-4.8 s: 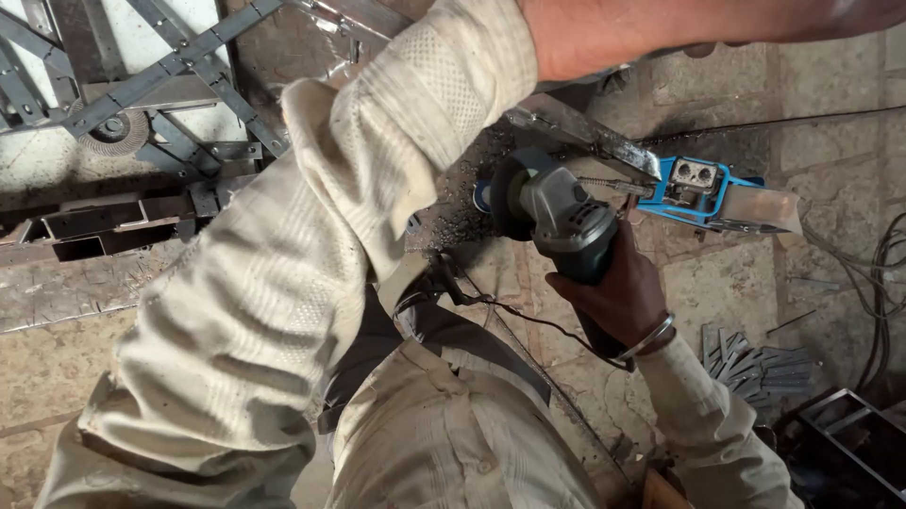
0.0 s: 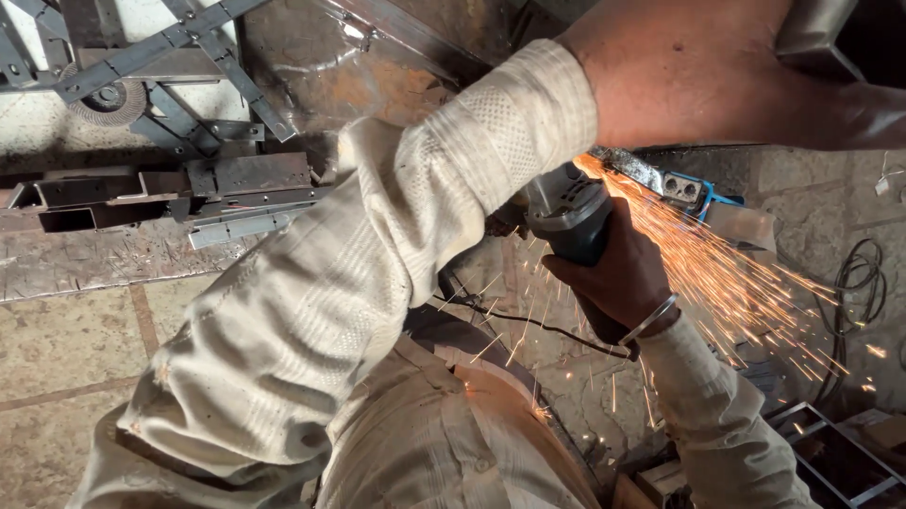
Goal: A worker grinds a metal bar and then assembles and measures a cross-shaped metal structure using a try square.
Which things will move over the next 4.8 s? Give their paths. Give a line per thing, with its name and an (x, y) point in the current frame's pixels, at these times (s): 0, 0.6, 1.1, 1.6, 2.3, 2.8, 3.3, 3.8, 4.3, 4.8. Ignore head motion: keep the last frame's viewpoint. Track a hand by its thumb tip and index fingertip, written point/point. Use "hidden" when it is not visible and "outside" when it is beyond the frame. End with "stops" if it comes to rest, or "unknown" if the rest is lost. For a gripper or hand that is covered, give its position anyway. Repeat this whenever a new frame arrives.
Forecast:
teal angle grinder: (573, 229) (613, 272) (625, 306) (620, 325) (618, 301) (603, 283) (599, 240) (610, 246) (599, 289) (234, 397)
welded square-tube steel cross: (488, 85) (424, 27) outside (318, 60) (408, 88) (407, 98) (439, 116) stops
right hand: (547, 264)/(598, 210) (578, 288)/(602, 236) (570, 295)/(588, 268) (579, 308)/(591, 284) (599, 299)/(610, 273) (586, 285)/(597, 262) (601, 221)/(577, 222) (603, 234)/(569, 236) (596, 276)/(580, 258) (381, 342)/(377, 291)

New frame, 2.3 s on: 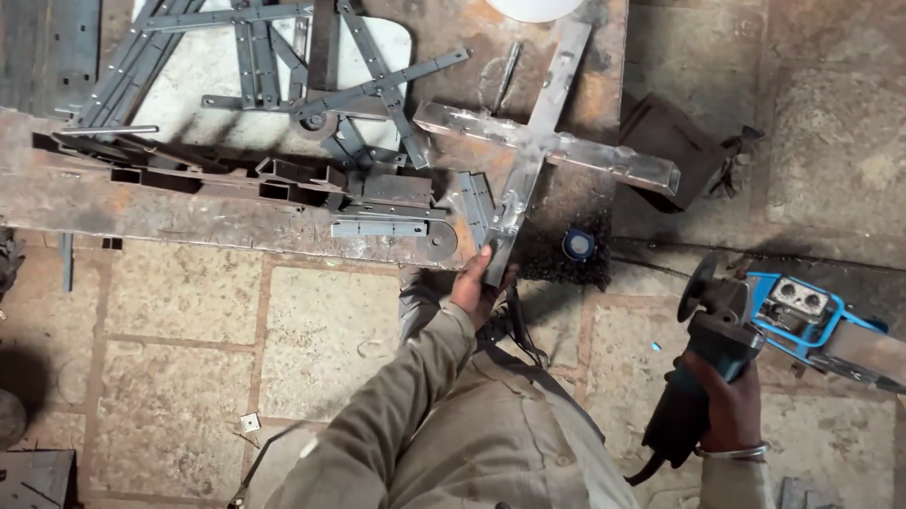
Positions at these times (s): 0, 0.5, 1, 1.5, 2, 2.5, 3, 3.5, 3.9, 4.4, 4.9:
teal angle grinder: (711, 356) (697, 333) (699, 285) (709, 291) (692, 324) (382, 324) (79, 301) (118, 203) (114, 204) (103, 209) (102, 213)
welded square-tube steel cross: (537, 141) (531, 152) (561, 165) stops
left hand: (482, 249)/(498, 252) (492, 262)/(485, 286) (625, 395)/(622, 325) (641, 385)/(633, 328) (644, 407)/(628, 349) (443, 358)/(431, 300) (183, 267)/(184, 279) (181, 189)/(167, 215) (191, 194)/(157, 226) (178, 194)/(161, 225) (176, 206)/(163, 224)
right hand: (690, 360)/(705, 337) (677, 342)/(692, 324) (702, 282)/(676, 280) (702, 293)/(666, 292) (690, 322)/(676, 306) (480, 332)/(485, 290) (507, 342)/(523, 316) (579, 480)/(609, 460) (564, 470)/(594, 452) (544, 443)/(568, 423) (543, 413)/(563, 394)

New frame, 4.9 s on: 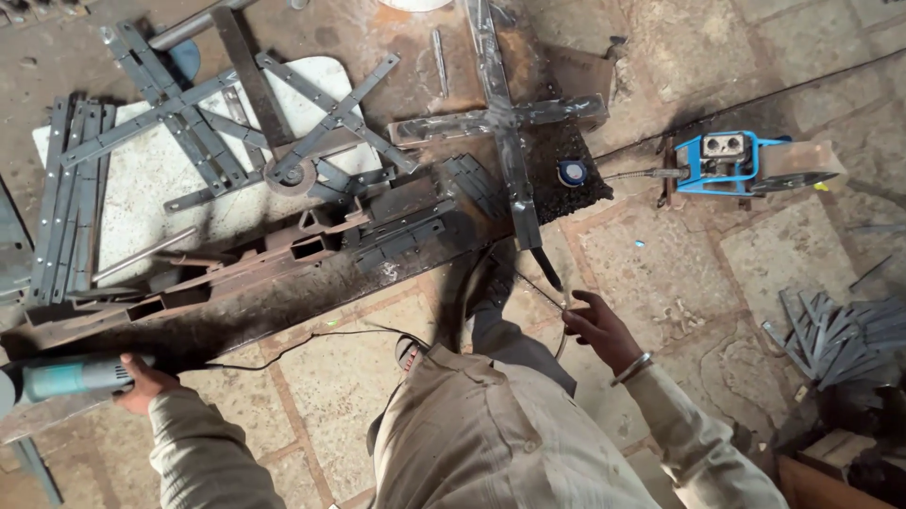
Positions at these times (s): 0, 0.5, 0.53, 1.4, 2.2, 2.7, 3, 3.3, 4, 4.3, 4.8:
teal angle grinder: (50, 380) (12, 344) stops
welded square-tube steel cross: (501, 119) (501, 119) (501, 119) (469, 85) (461, 83) (493, 36) (501, 32) (494, 43) (480, 44) (475, 48) (477, 59)
left hand: (118, 348)/(109, 380) (190, 391)/(155, 426) (205, 388)/(170, 421) (493, 230)/(456, 227) (487, 209)/(468, 217) (469, 184)/(440, 175) (405, 152)/(392, 133) (389, 140)/(385, 116) (401, 134)/(384, 100) (402, 130)/(378, 109) (351, 130)/(332, 123)
right hand: (569, 314)/(573, 294) (570, 188)/(578, 171) (566, 174)/(576, 156) (528, 131)/(522, 109) (535, 118)/(532, 93) (571, 128)/(574, 113) (531, 163)/(550, 157) (504, 164)/(526, 164) (491, 167)/(517, 164) stops

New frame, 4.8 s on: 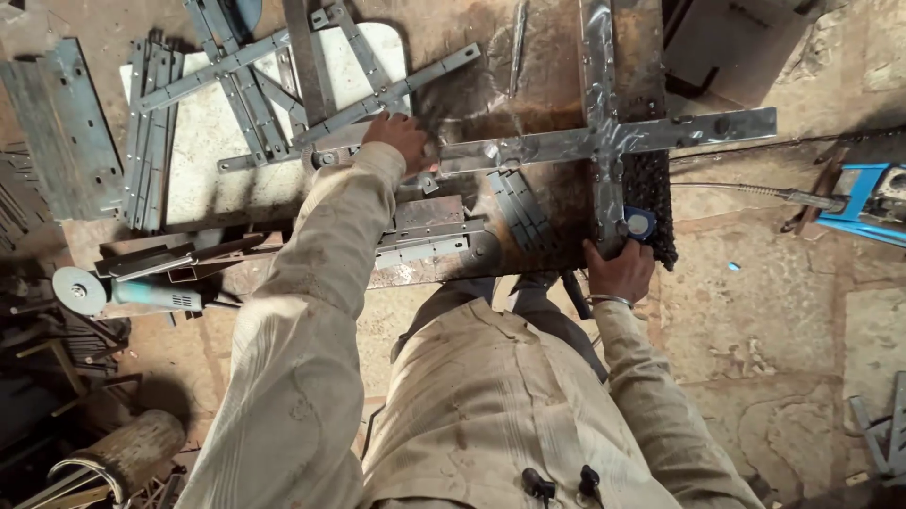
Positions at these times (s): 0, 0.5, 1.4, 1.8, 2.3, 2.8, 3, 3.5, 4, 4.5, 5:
flat steel bar cross with slotted ends: (388, 96) (403, 97) (406, 110) (406, 99) (503, 119) (579, 151) (565, 141) (573, 138) (582, 133) stops
left hand: (436, 164)/(421, 142) (413, 112)/(399, 87) (380, 136)/(362, 124) (382, 126)/(362, 116) (455, 144)/(432, 128) (536, 169)/(521, 149) (528, 159)/(515, 138) (533, 149)/(525, 128) (522, 145)/(519, 120) stops
right hand: (584, 243)/(623, 246) (577, 250)/(618, 249) (583, 259)/(624, 247) (590, 271)/(633, 256) (582, 260)/(586, 246) (575, 265)/(576, 253) (566, 254)/(571, 244) (557, 247)/(569, 242) (562, 238)/(583, 238) (560, 237)/(580, 246) (560, 241)/(577, 250)

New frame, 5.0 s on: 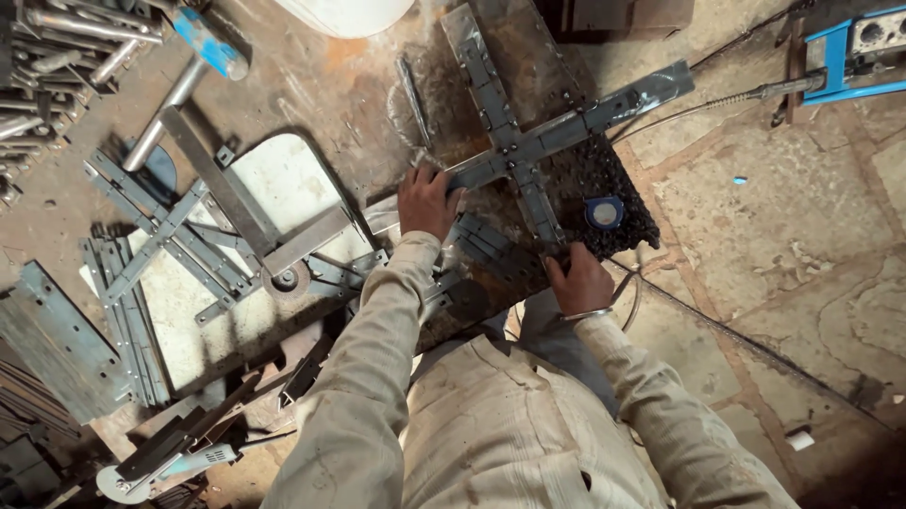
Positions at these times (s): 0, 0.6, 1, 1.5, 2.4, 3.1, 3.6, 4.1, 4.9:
right hand: (548, 260)/(569, 260) (550, 260)/(569, 260) (549, 260)/(569, 257) (549, 260)/(569, 260) (551, 256)/(572, 254) (552, 258)/(573, 253) (650, 376)/(659, 387) (731, 502)/outside outside

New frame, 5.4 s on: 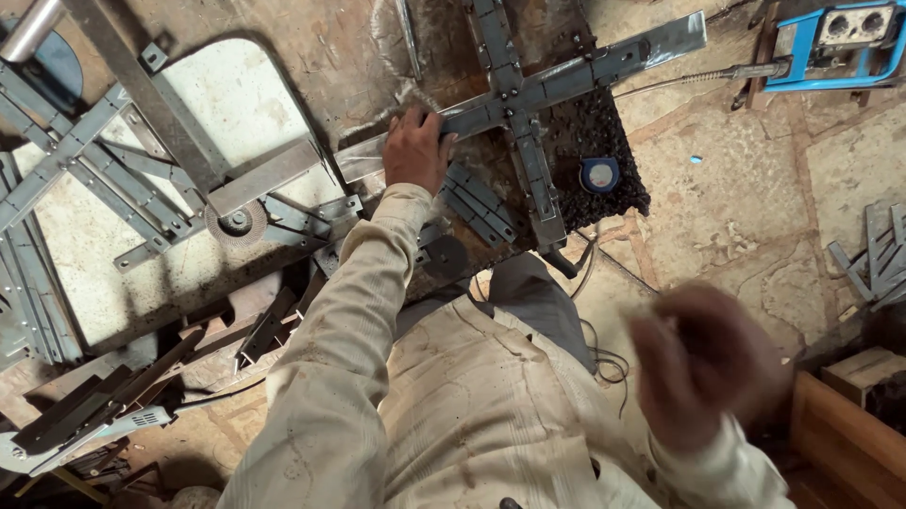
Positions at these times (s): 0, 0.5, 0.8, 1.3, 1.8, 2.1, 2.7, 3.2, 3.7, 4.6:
flat steel bar cross with slotted ends: (512, 103) (512, 97) (509, 99) (507, 101) (508, 97) (631, 144) outside outside outside (774, 385)
left hand: (454, 135)/(439, 125) (453, 132)/(439, 121) (451, 133)/(437, 122) (457, 135)/(434, 116) (461, 122)/(434, 106) (528, 167)/(470, 149) (772, 488)/(655, 466) outside outside (648, 445)/(557, 425)
right hand: (603, 301)/(614, 309) (536, 224)/(563, 209) (540, 215)/(557, 201) (536, 215)/(558, 213) (554, 218)/(576, 206) (708, 321)/(734, 307) outside outside outside (816, 473)/(814, 441)

